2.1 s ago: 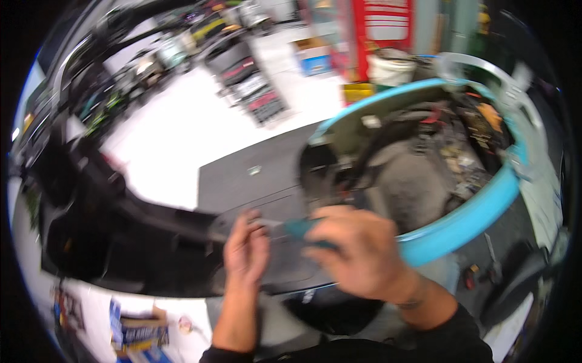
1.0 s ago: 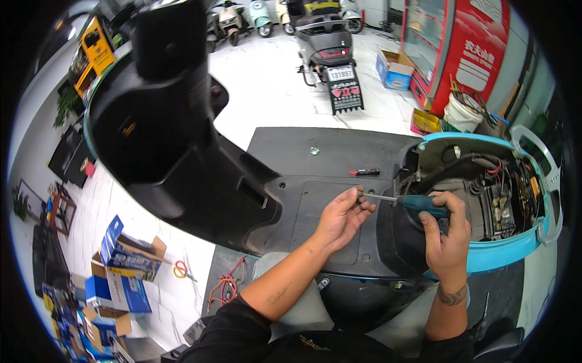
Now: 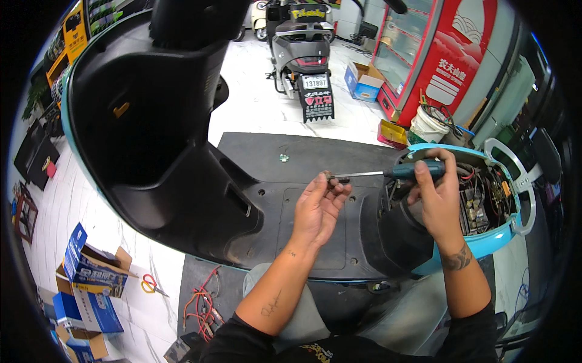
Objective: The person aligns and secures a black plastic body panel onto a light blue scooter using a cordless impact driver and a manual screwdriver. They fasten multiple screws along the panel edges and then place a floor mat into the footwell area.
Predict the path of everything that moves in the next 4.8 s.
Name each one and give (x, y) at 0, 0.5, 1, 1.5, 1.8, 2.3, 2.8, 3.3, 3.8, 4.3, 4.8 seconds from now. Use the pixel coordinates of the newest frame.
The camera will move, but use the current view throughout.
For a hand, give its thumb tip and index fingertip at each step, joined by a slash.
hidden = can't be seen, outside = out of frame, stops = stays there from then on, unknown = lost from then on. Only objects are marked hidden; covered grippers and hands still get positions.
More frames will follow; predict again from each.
teal-handled screwdriver: (393, 172) (372, 152) (283, 160) (270, 166) (256, 169) hidden hidden hidden (257, 184) (257, 184) (257, 178)
small metal screw: (329, 176) (308, 162) (258, 189) (261, 190) (259, 190) hidden hidden hidden (259, 190) stops
left hand: (320, 176)/(330, 177) (327, 185)/(341, 182) (371, 261)/(367, 250) (377, 267)/(376, 251) (375, 267)/(374, 254) (370, 268)/(366, 254) (357, 265)/(353, 254) (358, 264)/(353, 256) (372, 264)/(371, 250) (373, 266)/(366, 264) (375, 264)/(373, 261)
right hand: (419, 164)/(424, 154) (400, 134)/(396, 140) (286, 141)/(297, 139) (267, 156)/(273, 145) (251, 167)/(251, 155) (256, 173)/(245, 162) (239, 169)/(242, 168) (236, 166)/(238, 168) (243, 170)/(249, 172) (250, 169)/(252, 171) (244, 164)/(249, 169)

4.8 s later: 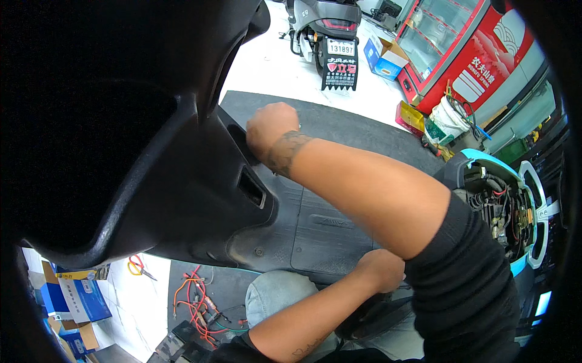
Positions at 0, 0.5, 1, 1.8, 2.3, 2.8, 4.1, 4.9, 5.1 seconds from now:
teal-handled screwdriver: (276, 156) (276, 149) (271, 147) hidden hidden hidden (250, 149) (236, 143) (231, 148)
left hand: (401, 274)/(397, 267) (395, 281)/(394, 268) (329, 244)/(326, 243) (252, 139)/(244, 140) (235, 140)/(235, 133) (246, 139)/(245, 134) (237, 147)/(231, 143) (221, 136)/(227, 130) (224, 156)/(215, 153)
right hand: (259, 135)/(265, 141) (254, 106)/(271, 131) (261, 94)/(261, 129) (308, 268)/(307, 261) (329, 299)/(326, 294) (327, 291)/(323, 284) (343, 302)/(342, 296) (341, 299)/(340, 293) (344, 296)/(343, 291)

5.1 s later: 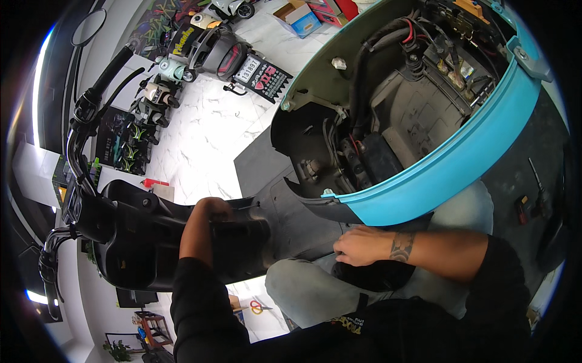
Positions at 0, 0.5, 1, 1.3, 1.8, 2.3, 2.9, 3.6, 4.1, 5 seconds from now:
teal-handled screwdriver: (233, 211) (238, 205) (235, 206) (240, 204) (238, 207) (237, 207) (238, 206) (313, 251) (367, 278) (384, 279)
cordless impact driver: (533, 207) (533, 207) (533, 207) (533, 207) (533, 207) (533, 207) (533, 207) (533, 207) (533, 207) (541, 196)
left hand: (232, 218)/(228, 220) (229, 212)/(225, 211) (234, 212)/(231, 213) (227, 209)/(225, 208) (233, 215)/(232, 215) (230, 209)/(230, 210) (231, 212)/(228, 210) (241, 208)/(231, 202) (365, 287)/(368, 275) (325, 274)/(321, 255)
right hand: (338, 260)/(344, 254) (340, 265)/(346, 258) (341, 263)/(347, 255) (343, 266)/(349, 260) (344, 263)/(348, 257) (342, 264)/(346, 259) (343, 263)/(345, 257) (358, 291)/(357, 285) (381, 337)/(391, 324) (536, 204)/(551, 183)

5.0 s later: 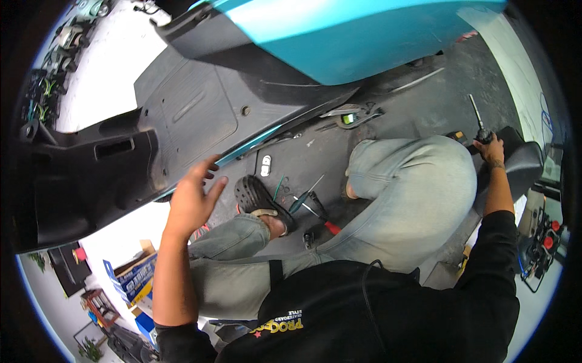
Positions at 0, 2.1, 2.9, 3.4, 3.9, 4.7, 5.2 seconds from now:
cordless impact driver: (478, 139) hidden (421, 254) (422, 248) (457, 223) (313, 204) (260, 158)
black bit adapter: (318, 203) hidden hidden (317, 172) (329, 149) (165, 186) (176, 181)
left hand: (223, 184)/(217, 160) (316, 198)/(313, 195) (304, 179)/(298, 177) (317, 178)/(308, 170) (335, 158)/(321, 147) (183, 197)/(175, 149) (204, 193)/(200, 156)
right hand: (473, 144)/(491, 132) (449, 192)/(454, 186) (412, 255)/(434, 244) (412, 252)/(435, 240) (453, 226)/(473, 218) (418, 214)/(336, 78) (248, 182)/(274, 114)

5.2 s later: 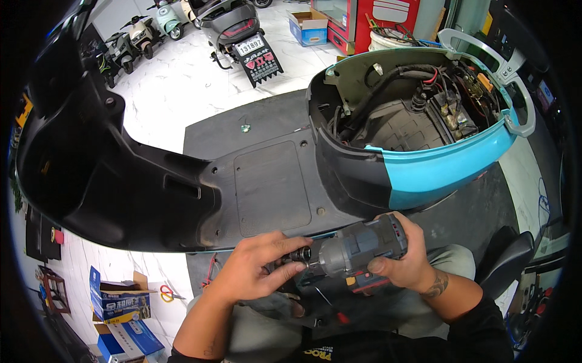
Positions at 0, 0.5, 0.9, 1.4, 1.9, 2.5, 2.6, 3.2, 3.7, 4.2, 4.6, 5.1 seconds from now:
cordless impact driver: (361, 254) (358, 240) (342, 251) (332, 235) (255, 162) (244, 145) (237, 144) (209, 138) (209, 141) stops
black bit adapter: (295, 256) (307, 248) (268, 219) (231, 189) (205, 166) (216, 167) (213, 168) (208, 167) stops
left hand: (301, 269)/(308, 242) (309, 259)/(314, 230) (339, 276)/(320, 232) (321, 255)/(300, 205) (241, 139)/(217, 144) (224, 136)/(221, 149) (215, 140)/(218, 152) (200, 137)/(222, 124) (194, 134)/(216, 121) stops
right hand: (365, 267)/(371, 228) (356, 254)/(370, 221) (339, 268)/(354, 232) (334, 256)/(327, 229) (242, 160)/(249, 164) (236, 151)/(249, 150) (228, 151)/(241, 146) (224, 138)/(227, 131) stops

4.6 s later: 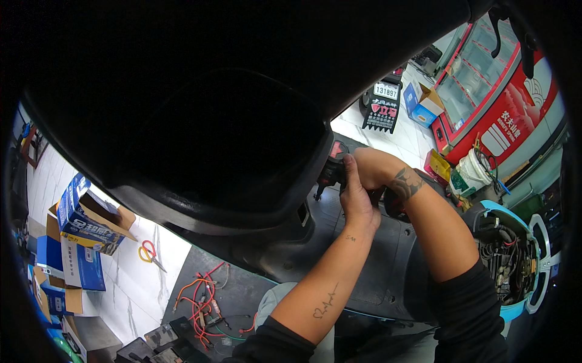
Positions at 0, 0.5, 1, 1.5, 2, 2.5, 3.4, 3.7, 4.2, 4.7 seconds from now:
cordless impact driver: (338, 169) (338, 169) (338, 170) (340, 171) (340, 170) (338, 171) (340, 170) (344, 169) (360, 172) (385, 181)
black bit adapter: (319, 192) (319, 193) (319, 192) (319, 193) (319, 193) (320, 193) (320, 194) (319, 195) (319, 194) (341, 211)
left hand: (345, 158)/(362, 161) (347, 158)/(363, 161) (347, 158)/(364, 162) (349, 159)/(366, 164) (350, 160)/(367, 164) (345, 162)/(364, 162) (347, 162)/(361, 164) (353, 161)/(320, 177) (362, 156)/(329, 165) (398, 168)/(351, 189)
right hand: (358, 178)/(363, 178) (357, 179)/(363, 179) (359, 180)/(364, 179) (359, 180)/(364, 180) (359, 179)/(363, 180) (358, 178)/(362, 178) (358, 179)/(364, 178) (359, 182)/(367, 181) (361, 178)/(369, 184) (396, 193)/(402, 197)

